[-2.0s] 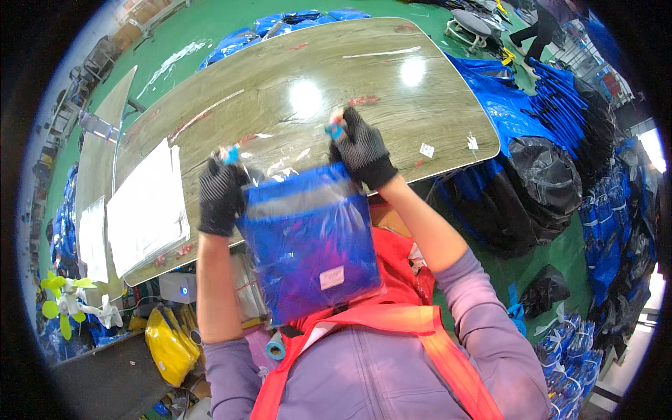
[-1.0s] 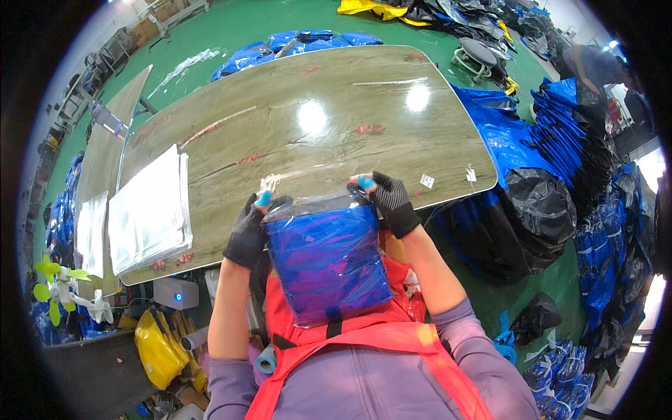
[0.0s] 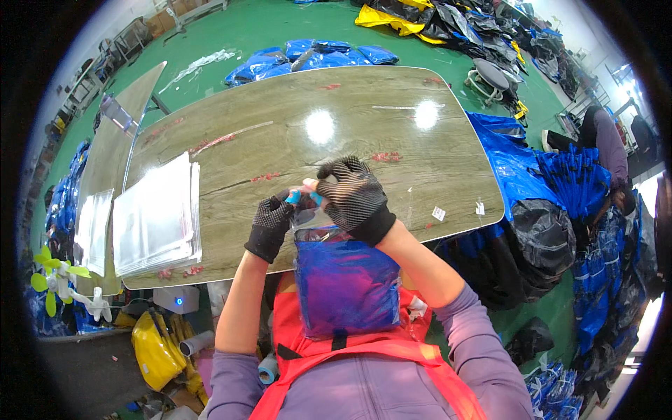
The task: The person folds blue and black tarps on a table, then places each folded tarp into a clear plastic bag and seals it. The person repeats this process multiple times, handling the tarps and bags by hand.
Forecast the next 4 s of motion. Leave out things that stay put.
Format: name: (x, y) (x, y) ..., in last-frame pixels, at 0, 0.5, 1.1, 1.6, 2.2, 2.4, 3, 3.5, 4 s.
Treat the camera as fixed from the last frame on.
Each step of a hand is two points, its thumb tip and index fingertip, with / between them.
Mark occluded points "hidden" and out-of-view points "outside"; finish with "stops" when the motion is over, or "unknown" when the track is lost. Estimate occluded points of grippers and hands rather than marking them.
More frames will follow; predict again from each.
folded blue tarp packed in clear bag: (348, 278) (349, 276) (349, 278) (350, 279) (349, 277) (351, 280) (340, 244) (383, 66) hidden
blue and black tarp with strap: (522, 194) (522, 194) (522, 194) (522, 194) (522, 194) (522, 194) (528, 194) (529, 195) (510, 209)
thin adhesive backing strip: (341, 187) (337, 187) (390, 139) (393, 168) (395, 193) (395, 193) (395, 193) (395, 193) hidden
left hand: (298, 195)/(310, 192) (305, 209)/(314, 197) (299, 198)/(311, 195) (299, 203)/(310, 198) (283, 253)/(296, 234) (272, 271)/(283, 264) (282, 190)/(290, 181) (319, 203)/(330, 199) (296, 186)/(323, 190)
right hand: (326, 194)/(310, 180) (313, 199)/(313, 190) (380, 106)/(371, 99) (372, 146)/(376, 140) (407, 250)/(396, 231) (419, 263)/(402, 255) (496, 207)/(497, 206) (492, 223)/(492, 213) (476, 306)/(469, 295)

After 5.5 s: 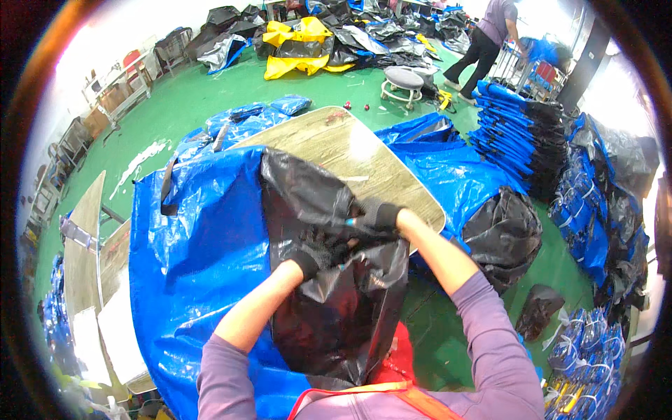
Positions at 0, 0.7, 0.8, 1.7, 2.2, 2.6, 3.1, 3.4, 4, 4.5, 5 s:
blue and black tarp with strap: (257, 273) (255, 265) (259, 266) (271, 294) (268, 296) (277, 265) (274, 243) (270, 243) (299, 286) (311, 291) (298, 273)
left hand: (344, 247)/(349, 228) (320, 230)/(320, 218) (333, 243)/(330, 213) (216, 403)/(217, 393) (383, 385)/(393, 364) (164, 246)/(147, 248) (165, 246)/(140, 243) (316, 246)/(312, 213) (125, 258)/(122, 255) (288, 277)/(287, 246) (317, 246)/(303, 214)
right hand: (353, 221)/(355, 217) (351, 257)/(358, 262) (365, 258)/(373, 261) (359, 230)/(354, 190) (322, 188)/(320, 164) (332, 197)/(334, 173) (335, 193)/(321, 185) (301, 147)/(298, 140) (363, 254)/(350, 253) (370, 223)/(362, 193) (373, 215)/(351, 191)

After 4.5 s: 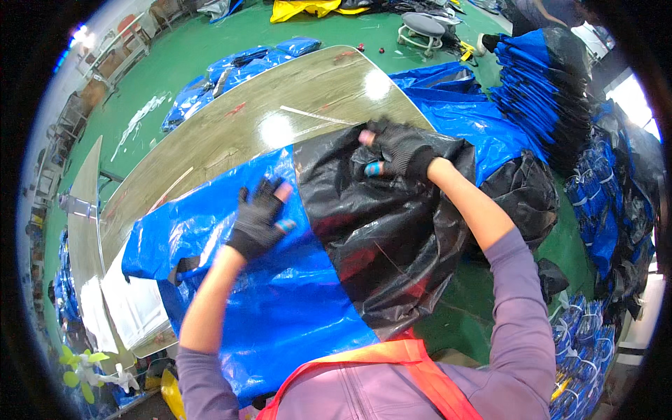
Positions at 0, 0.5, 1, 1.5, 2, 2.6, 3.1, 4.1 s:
blue and black tarp with strap: (304, 252) (289, 235) (320, 231) (310, 217) (293, 209) (282, 214) (284, 210) (310, 226)
left hand: (285, 230)/(285, 195) (319, 195)/(304, 160) (404, 236)/(407, 194) (402, 234)/(415, 197) (233, 275)/(241, 262) (178, 306)/(166, 288) (171, 254)/(152, 239) (295, 274)/(306, 255)
right hand: (378, 172)/(371, 138) (382, 163)/(358, 136) (436, 286)/(422, 272) (427, 239)/(410, 222) (381, 170)/(386, 164) (384, 169)/(396, 162) (371, 175)/(389, 164) (346, 160)/(359, 154)

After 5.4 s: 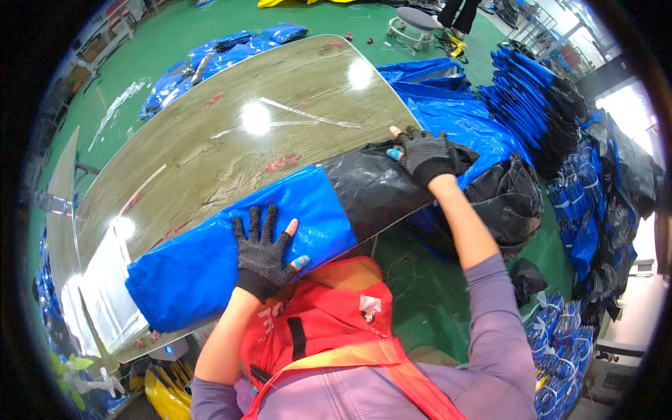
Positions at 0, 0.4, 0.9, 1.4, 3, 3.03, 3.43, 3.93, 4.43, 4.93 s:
blue and black tarp with strap: (299, 226) (306, 211) (246, 251) (239, 250) (291, 210) (293, 212) (294, 216) (328, 178) (296, 206) (293, 213)
empty clear plastic bag: (108, 296) (108, 296) (108, 296) (108, 296) (108, 296) (108, 296) (108, 296) (108, 296) (115, 297) (186, 265)
left hand: (305, 260)/(292, 221) (373, 208)/(357, 169) (384, 247)/(390, 229) (288, 236)/(277, 205) (340, 231)/(354, 192) (338, 227)/(352, 190) (291, 181)/(284, 149) (260, 220)/(279, 212) (125, 278)/(124, 274) (230, 256)/(220, 251)
right hand: (390, 152)/(397, 131) (454, 158)/(460, 149) (316, 237)/(297, 200) (296, 203)/(307, 168) (262, 273)/(256, 247) (267, 278)/(260, 256) (301, 214)/(308, 173) (364, 220)/(358, 191) (333, 202)/(329, 193) (335, 204)/(328, 189)

